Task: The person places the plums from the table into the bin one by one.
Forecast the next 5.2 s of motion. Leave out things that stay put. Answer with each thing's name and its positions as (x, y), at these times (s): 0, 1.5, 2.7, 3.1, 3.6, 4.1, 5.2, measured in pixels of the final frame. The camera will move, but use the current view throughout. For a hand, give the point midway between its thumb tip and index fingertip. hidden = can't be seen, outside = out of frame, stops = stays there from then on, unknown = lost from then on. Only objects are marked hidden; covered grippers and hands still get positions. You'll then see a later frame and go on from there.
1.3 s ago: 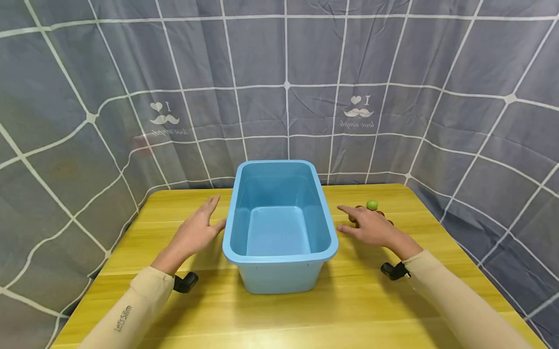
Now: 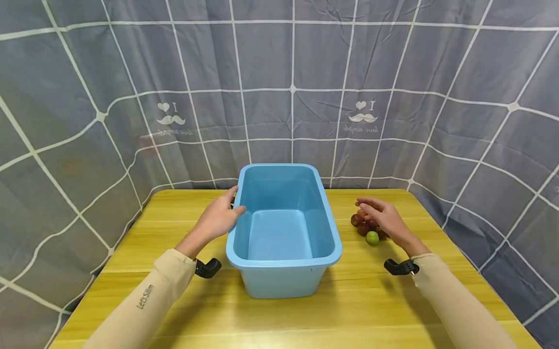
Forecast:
right hand: (357, 202) (394, 217) (389, 224) (387, 225) (386, 226) (386, 225) (389, 219)

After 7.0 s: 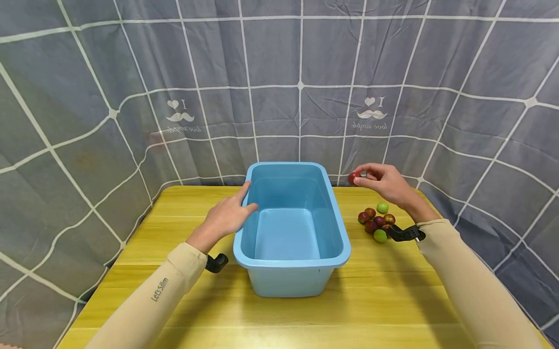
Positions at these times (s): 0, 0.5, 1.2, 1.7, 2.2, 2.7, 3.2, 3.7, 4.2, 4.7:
red plum: (354, 178) (338, 171) (314, 169) (294, 171) (277, 178) (274, 185) (283, 191) (276, 205) stops
right hand: (353, 178) (336, 170) (310, 171) (292, 174) (277, 183) (274, 190) (284, 195) (284, 192) (292, 190) (309, 188)

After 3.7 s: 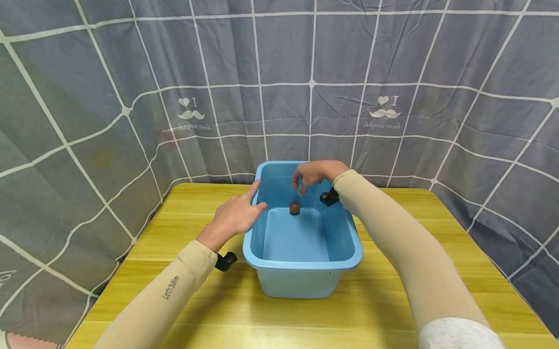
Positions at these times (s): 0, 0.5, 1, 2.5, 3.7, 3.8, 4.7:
right hand: (294, 192) (302, 190) (319, 188) (378, 193) (396, 210) (397, 211) (400, 217)

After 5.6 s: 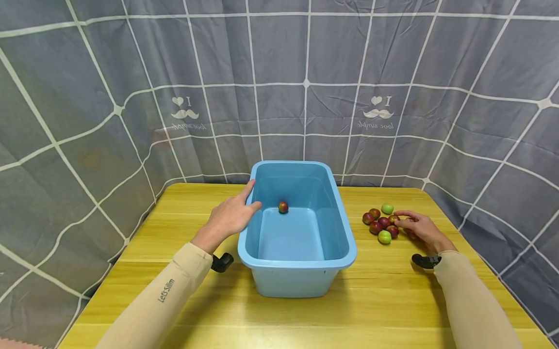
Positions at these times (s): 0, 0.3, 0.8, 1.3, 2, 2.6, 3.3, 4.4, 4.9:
red and yellow plum: (394, 220) (394, 220) (394, 221) (394, 220) (395, 218) (395, 207) (387, 198) (368, 184) (357, 182)
right hand: (393, 218) (393, 218) (393, 219) (394, 219) (395, 216) (396, 207) (388, 197) (369, 182) (355, 181)

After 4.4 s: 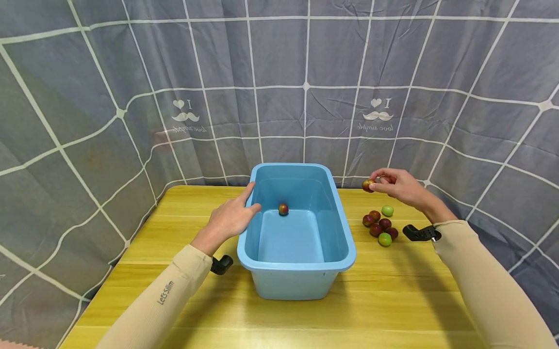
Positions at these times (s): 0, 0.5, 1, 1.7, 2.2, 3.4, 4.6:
red and yellow plum: (368, 185) (356, 184) (339, 181) (317, 180) (304, 180) (298, 191) (300, 216)
right hand: (368, 184) (354, 183) (336, 183) (313, 181) (299, 182) (293, 192) (299, 193)

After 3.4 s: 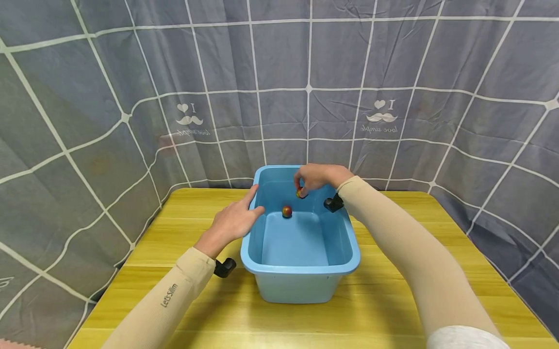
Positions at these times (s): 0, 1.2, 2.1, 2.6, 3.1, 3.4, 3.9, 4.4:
red and yellow plum: (301, 193) (304, 218) stops
right hand: (296, 194) (302, 195) (332, 197) (347, 195) (363, 194) (373, 195) (383, 202) (390, 207)

